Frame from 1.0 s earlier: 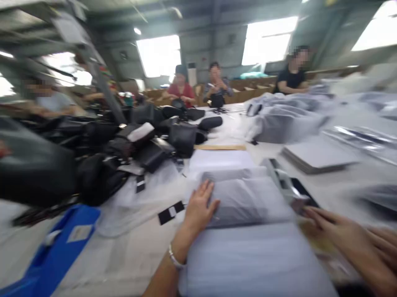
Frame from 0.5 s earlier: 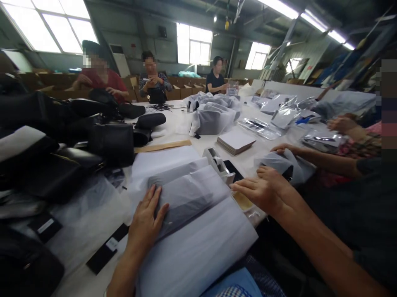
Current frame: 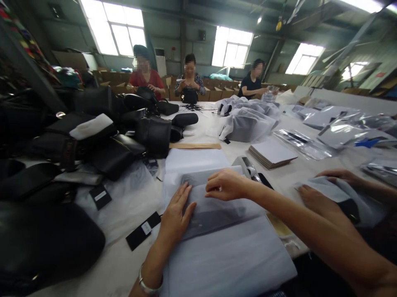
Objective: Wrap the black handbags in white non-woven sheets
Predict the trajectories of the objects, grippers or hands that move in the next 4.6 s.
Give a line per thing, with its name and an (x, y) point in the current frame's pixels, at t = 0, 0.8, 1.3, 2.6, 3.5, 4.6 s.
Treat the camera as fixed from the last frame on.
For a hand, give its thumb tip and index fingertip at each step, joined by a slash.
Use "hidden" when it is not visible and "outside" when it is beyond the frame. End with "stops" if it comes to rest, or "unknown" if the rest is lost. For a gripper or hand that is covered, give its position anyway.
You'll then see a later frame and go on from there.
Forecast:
black handbag wrapped in white sheet: (214, 205) (207, 205) (214, 207) (212, 205) (208, 205) (205, 204)
piece of clear tape: (205, 193) (204, 179) hidden (195, 177) hidden hidden
left hand: (194, 202)/(192, 186) (192, 198)/(189, 199) (179, 196)/(182, 184) (186, 202)/(191, 195) (165, 192)/(183, 196) (178, 197)/(177, 207)
right hand: (208, 195)/(212, 195) (210, 192)/(205, 175) (205, 201)/(200, 183) (196, 199)/(193, 182) (190, 190)/(183, 178) (223, 171)/(220, 163)

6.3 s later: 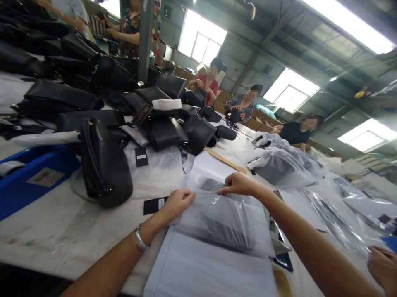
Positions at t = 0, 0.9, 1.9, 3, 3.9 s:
black handbag wrapped in white sheet: (223, 217) (260, 228) (275, 189) (275, 171) (251, 172)
piece of clear tape: (215, 200) (232, 197) hidden hidden hidden
left hand: (196, 194)/(189, 203) (230, 219)/(233, 204) (233, 181)/(243, 169) (246, 162)/(234, 161) (221, 168)/(212, 157)
right hand: (219, 192)/(230, 191) (250, 252)/(235, 252) (291, 240)/(278, 237) (356, 248)/(352, 247) (262, 184)/(266, 173)

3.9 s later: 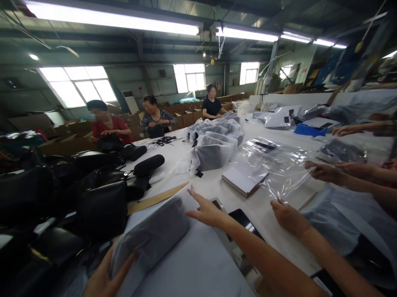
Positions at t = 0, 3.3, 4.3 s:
black handbag wrapped in white sheet: (152, 235) (215, 163) (215, 163)
black handbag with strap: hidden outside (178, 262)
right hand: (187, 215)/(189, 190) outside (196, 258)/(199, 229)

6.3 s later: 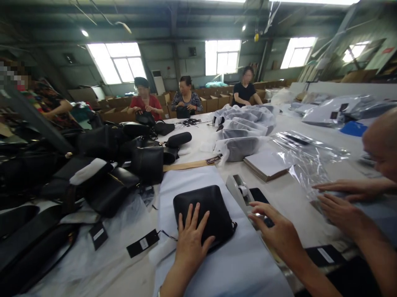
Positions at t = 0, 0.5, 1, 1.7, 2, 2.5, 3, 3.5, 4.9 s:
white non-woven sheet: (211, 247) (211, 247) (211, 247) (195, 186) (197, 187) (193, 203) (202, 205) (202, 207) (209, 246)
left hand: (208, 235)/(209, 211) (212, 236)/(208, 212) (201, 221)/(209, 212) (199, 226)/(200, 206) (183, 192)/(182, 171) (193, 219)/(197, 215) (181, 220)/(190, 209) (175, 228)/(187, 216) (208, 245)/(207, 224)
right hand: (250, 216)/(251, 213) (194, 175)/(192, 171) (194, 174)/(193, 169) (198, 173)/(193, 173) (208, 195)/(200, 195) (211, 202)/(198, 193) (224, 204)/(210, 197) (237, 200)/(222, 193) outside

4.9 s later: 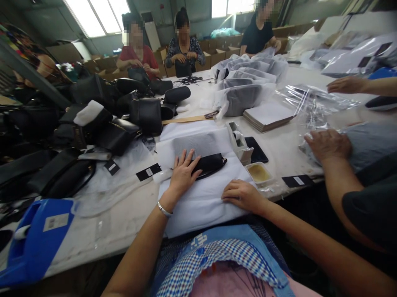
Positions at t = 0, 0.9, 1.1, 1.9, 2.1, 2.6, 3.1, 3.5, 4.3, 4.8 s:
white non-woven sheet: (202, 173) (196, 162) (198, 159) (197, 158) stops
piece of clear tape: hidden hidden hidden hidden hidden hidden hidden hidden (249, 151) (257, 158)
left hand: (200, 171)/(200, 158) (197, 158)/(195, 149) (192, 157)/(193, 150) (185, 152)/(188, 151) (184, 149)/(186, 149) (177, 143)/(184, 140) (199, 160)/(201, 150) stops
right hand: (223, 201)/(222, 200) (205, 148)/(206, 151) (203, 145)/(204, 148) (205, 146)/(204, 145) (204, 145)/(204, 144) (203, 143)/(206, 142) (212, 135)/(211, 133) (246, 142)/(247, 143) (253, 154)/(250, 156) (261, 157)/(257, 157)

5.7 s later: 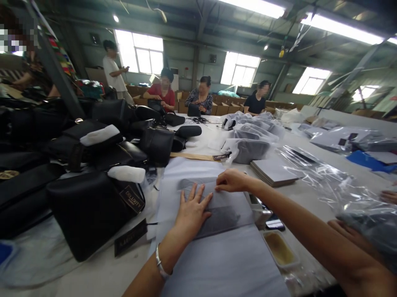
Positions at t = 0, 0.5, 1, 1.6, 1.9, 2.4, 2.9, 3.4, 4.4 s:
white non-woven sheet: (207, 209) (207, 209) (207, 209) (207, 209) (207, 209) (207, 209) (204, 210) (198, 208) (210, 205)
piece of clear tape: hidden hidden hidden (268, 201) (267, 218) (282, 219) (225, 203) (186, 189) hidden
right hand: (217, 189)/(219, 189) (217, 181)/(220, 174) (259, 197)/(258, 199) (273, 205)/(268, 204) (274, 222)/(267, 223) (292, 226)/(279, 217) (228, 204)/(226, 204) (189, 191)/(193, 188) (215, 230)/(212, 210)

